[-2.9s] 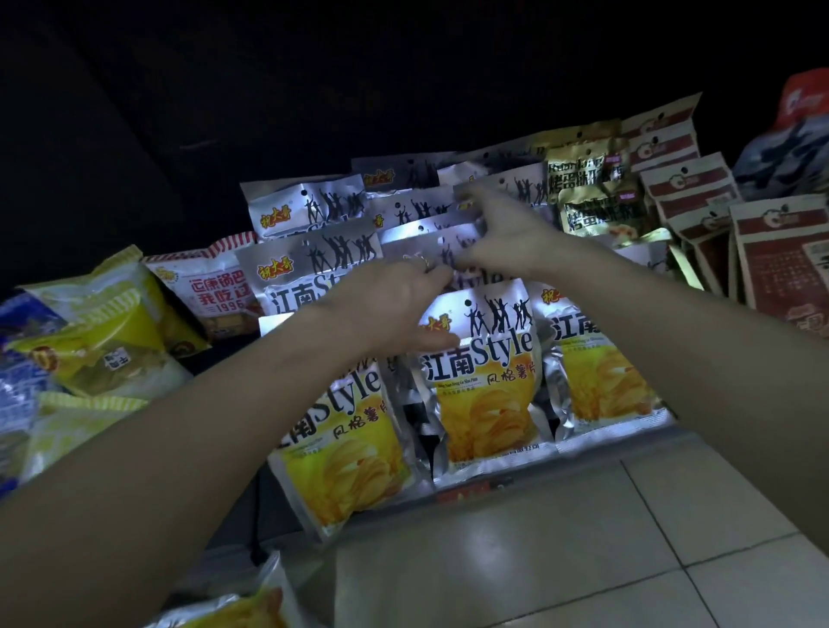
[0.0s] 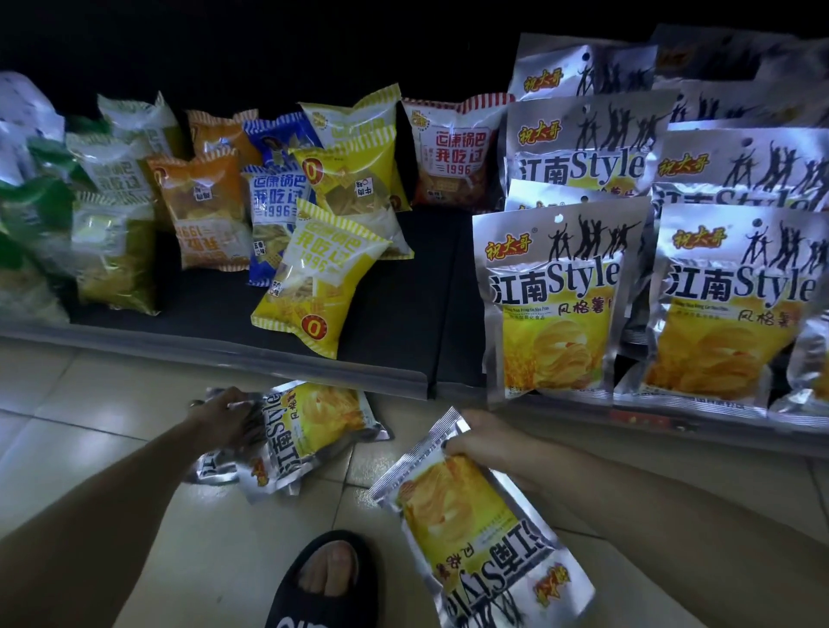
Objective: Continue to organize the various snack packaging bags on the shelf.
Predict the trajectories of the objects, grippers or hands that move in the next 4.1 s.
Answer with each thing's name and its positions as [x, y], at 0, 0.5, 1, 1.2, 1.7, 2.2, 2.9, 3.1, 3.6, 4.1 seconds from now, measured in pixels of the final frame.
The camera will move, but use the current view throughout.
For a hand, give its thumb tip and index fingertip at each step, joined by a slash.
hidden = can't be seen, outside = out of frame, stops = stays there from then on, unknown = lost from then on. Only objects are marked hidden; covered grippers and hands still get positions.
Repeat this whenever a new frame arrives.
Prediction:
silver and yellow Jiangnan Style chip bag: [479, 528] [448, 524] [418, 531] [434, 526] [601, 362] [800, 294] outside outside outside outside
silver and yellow Jiangnan Style chip bag: [311, 427] [305, 428] [314, 432] [302, 436] [458, 384] [767, 354] outside outside outside [828, 187]
silver and yellow Jiangnan Style chip bag: [227, 460] [224, 474] [236, 468] [204, 432] [345, 305] [735, 222] outside outside hidden hidden
left hand: [249, 411]/[253, 413] [254, 410]/[243, 425] [259, 415]/[263, 419] [251, 383]/[246, 390] [487, 259]/[503, 243] outside outside outside outside outside
right hand: [443, 453]/[448, 444] [408, 441]/[405, 423] [374, 450]/[361, 439] [368, 438]/[361, 428] [589, 219]/[594, 224] outside outside outside outside outside

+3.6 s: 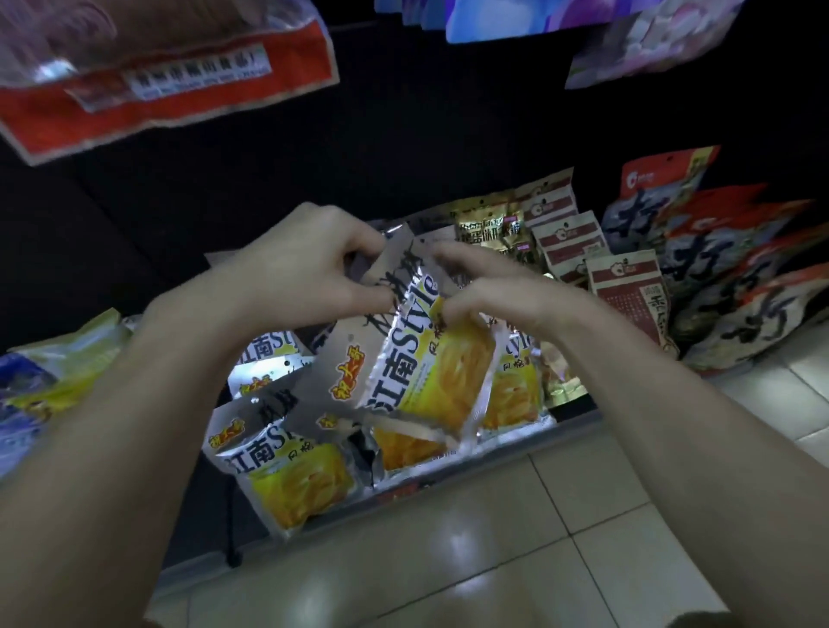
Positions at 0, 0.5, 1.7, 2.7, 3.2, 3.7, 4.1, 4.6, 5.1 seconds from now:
silver and yellow Jiangnan Style chip bag: [421, 350] [378, 358] [454, 271] [460, 307] [457, 299] [457, 299] [448, 303] [458, 311] [458, 311]
silver and yellow Jiangnan Style chip bag: [330, 408] [268, 411] [311, 346] [343, 357] [352, 360] [346, 358] [339, 359] [349, 358] [344, 350]
silver and yellow Jiangnan Style chip bag: hidden hidden [371, 277] [392, 282] [398, 283] [395, 279] [391, 277] [399, 280] [376, 254]
left hand: [401, 299]/[377, 300] [377, 302]/[325, 301] [369, 299]/[335, 304] [389, 300]/[355, 306] [397, 300]/[361, 307] [392, 297]/[357, 303] [386, 296]/[352, 302] [397, 297]/[362, 303] [385, 281]/[348, 291]
right hand: [437, 322]/[402, 263] [386, 335]/[405, 293] [476, 276]/[486, 269] [484, 299]/[495, 284] [486, 337]/[479, 342] [483, 328]/[468, 328] [468, 291]/[455, 287] [494, 298]/[482, 292] [394, 320]/[402, 262]

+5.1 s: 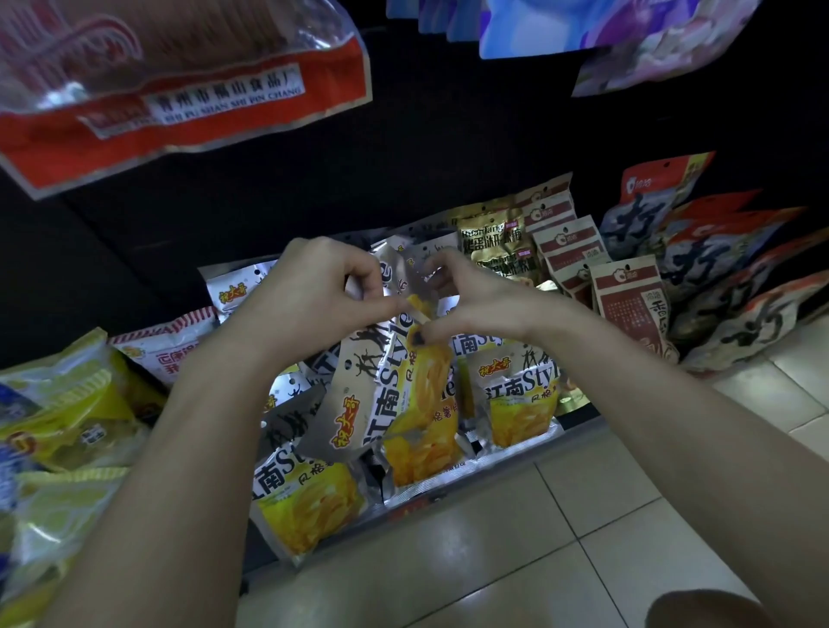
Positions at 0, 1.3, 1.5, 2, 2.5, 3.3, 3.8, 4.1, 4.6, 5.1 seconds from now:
silver and yellow Jiangnan Style chip bag: [382, 386] [436, 227] [426, 253] [432, 256] [437, 259] [421, 246] stops
silver and yellow Jiangnan Style chip bag: [399, 274] [355, 310] [364, 304] [368, 305] [377, 305] [459, 186] [444, 234] [434, 194] [355, 256] [355, 272]
left hand: [409, 303]/[370, 314] [340, 290]/[329, 282] [348, 286]/[339, 279] [354, 286]/[346, 279] [365, 287]/[358, 275] [399, 337]/[379, 255] [413, 401]/[394, 308] [406, 377]/[374, 293] [398, 378]/[363, 298] [397, 390]/[370, 302]
right hand: [413, 340]/[417, 278] [465, 229]/[464, 213] [457, 268]/[456, 261] unknown

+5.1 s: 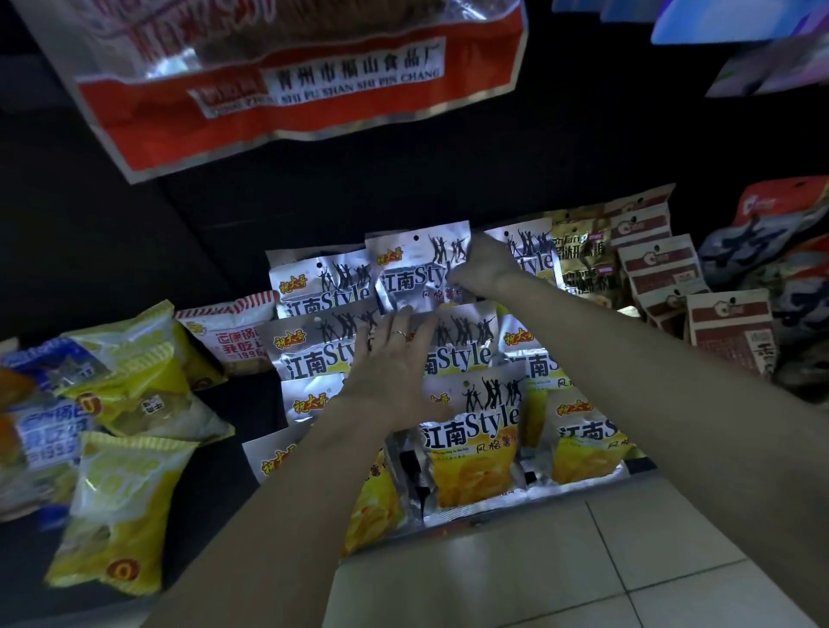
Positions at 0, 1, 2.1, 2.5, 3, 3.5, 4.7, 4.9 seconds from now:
silver and yellow Jiangnan Style chip bag: [525, 256] [508, 272] [516, 260] stops
yellow rice cracker bag: [119, 510] [119, 510] [108, 528] [112, 514] [122, 466] [148, 464] [153, 479] [153, 479]
left hand: [456, 408]/[436, 308] [452, 407]/[433, 312] [119, 552]/[13, 508] [124, 539]/[84, 495] [127, 508]/[117, 470] [127, 498]/[129, 474] [122, 516]/[121, 488] [125, 519]/[122, 486]
right hand: [458, 274]/[464, 253] [521, 256]/[502, 248] [165, 471]/[187, 464] [92, 526]/[165, 492] [130, 503]/[161, 440] [138, 510]/[177, 448] [118, 507]/[199, 439] [111, 509]/[197, 443]

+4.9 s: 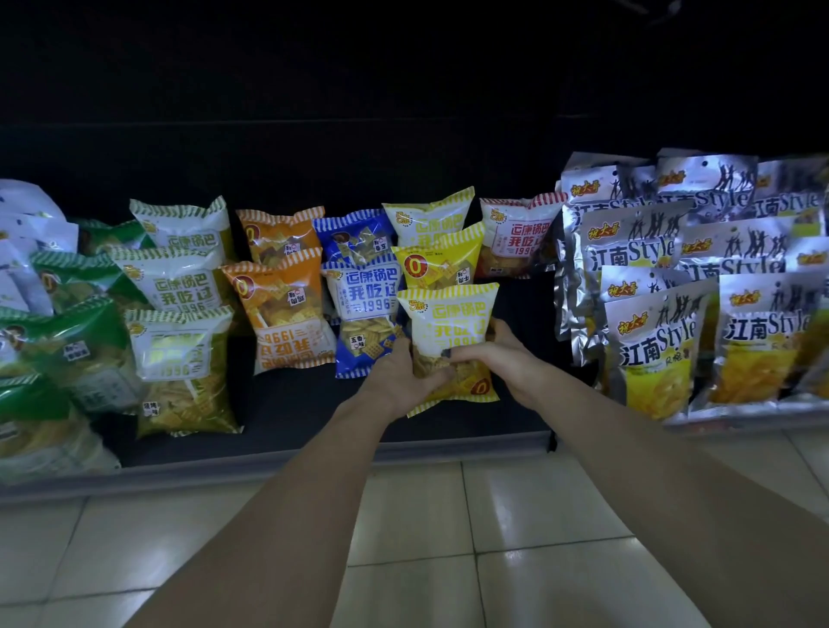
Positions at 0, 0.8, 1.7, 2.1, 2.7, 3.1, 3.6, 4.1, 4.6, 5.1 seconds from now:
green rice cracker bag: [41, 427] [41, 427] [41, 427] [41, 427] [11, 422] [28, 422] [58, 415] [62, 412] [85, 405] [49, 417]
white and olive rice cracker bag: [183, 370] [183, 370] [183, 370] [183, 370] [178, 367] [194, 364] [155, 376] [155, 401] [155, 401] [146, 398]
left hand: [451, 368]/[417, 348] [423, 393]/[363, 364] [298, 456]/[219, 407] [88, 472]/outside [33, 434]/outside [48, 431]/outside [82, 435]/outside [77, 431]/outside [93, 427]/outside [65, 413]/outside
right hand: [443, 356]/[477, 323] [478, 335]/[511, 310] [389, 399]/[412, 365] [177, 441]/[236, 384] [142, 403]/[232, 362] [168, 404]/[237, 366] [134, 381]/[164, 339] [92, 344]/[81, 291] [76, 339]/[100, 295] [148, 331]/[171, 322]

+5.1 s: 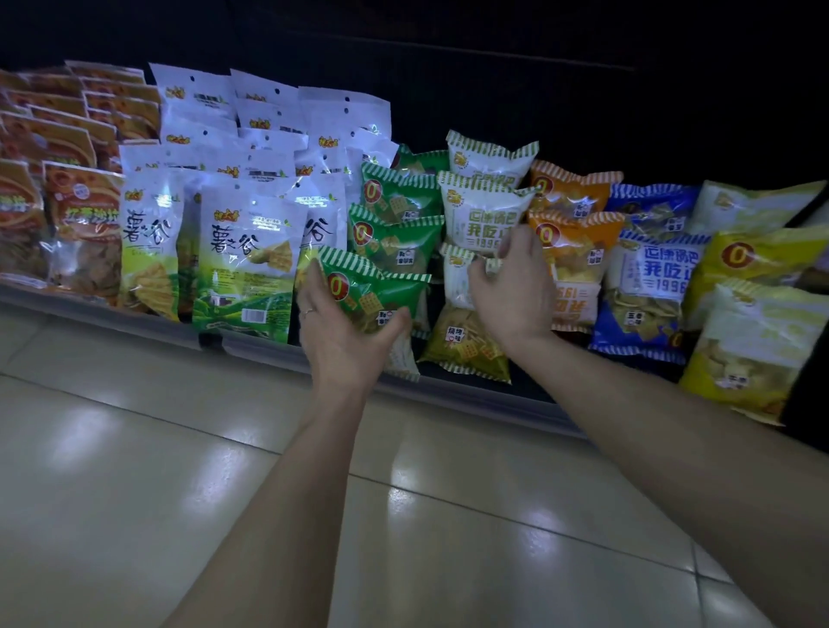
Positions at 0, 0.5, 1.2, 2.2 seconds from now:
white and olive rice cracker bag: [471, 315] [479, 308] [481, 277] [543, 305]
left hand: [405, 308]/[316, 265] [455, 364]/[449, 306] [470, 344]/[461, 304] [692, 378]/[685, 322]
right hand: [482, 254]/[501, 251] [477, 320]/[491, 312] [481, 313]/[505, 292] [727, 355]/[730, 344]

